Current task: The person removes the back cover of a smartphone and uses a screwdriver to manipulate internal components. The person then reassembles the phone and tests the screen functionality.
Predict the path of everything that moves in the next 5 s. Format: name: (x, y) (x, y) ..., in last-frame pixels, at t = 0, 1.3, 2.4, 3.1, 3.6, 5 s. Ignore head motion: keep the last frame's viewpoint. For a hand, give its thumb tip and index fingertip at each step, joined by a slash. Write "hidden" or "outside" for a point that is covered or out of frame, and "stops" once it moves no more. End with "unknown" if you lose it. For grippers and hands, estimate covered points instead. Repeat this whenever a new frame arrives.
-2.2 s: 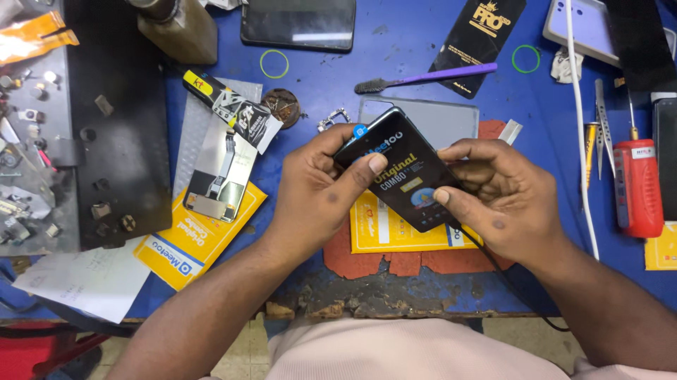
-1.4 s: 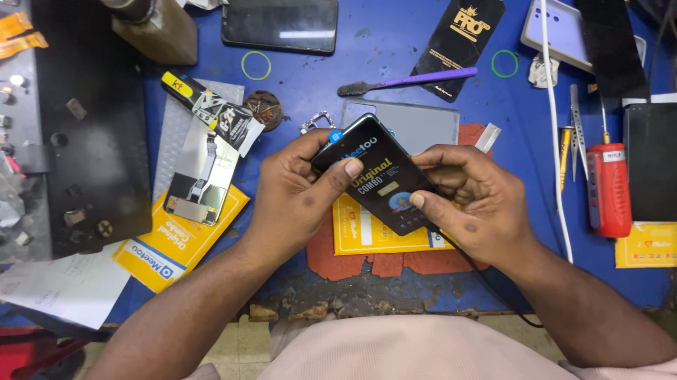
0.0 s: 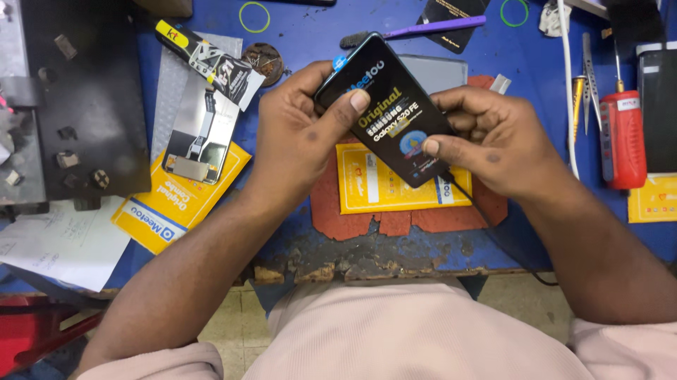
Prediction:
smartphone with open back: (385, 111) (394, 202) stops
camera lens cover: hidden (369, 124) (372, 116) (375, 107) (345, 206) (361, 222)
left hand: (363, 97)/(366, 81) (280, 72)/(310, 79) (296, 76)/(317, 95) (301, 79)/(317, 93) unknown
right hand: (431, 144)/(419, 111) (430, 191)/(424, 173) (394, 120)/(387, 91) (403, 105)/(397, 97) (374, 213)/(367, 205) (389, 215)/(383, 203)

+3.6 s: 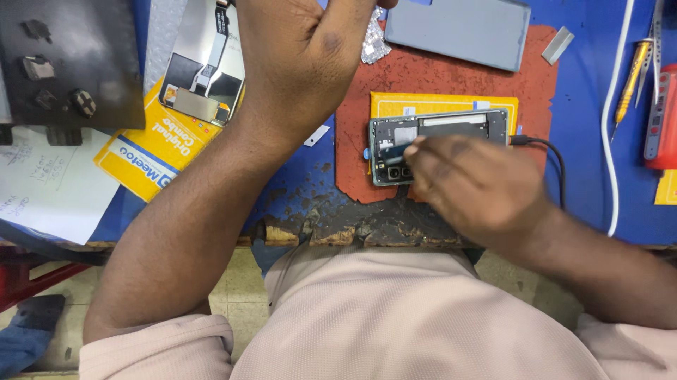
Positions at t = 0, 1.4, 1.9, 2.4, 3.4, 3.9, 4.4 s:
camera lens cover: (400, 153) (407, 175) stops
right hand: (420, 166)/(418, 155) (433, 170)/(433, 155) (451, 185)/(455, 143) (465, 189)/(471, 144) (378, 251)/(371, 247) (410, 257)/(408, 250) (391, 263)/(387, 242)

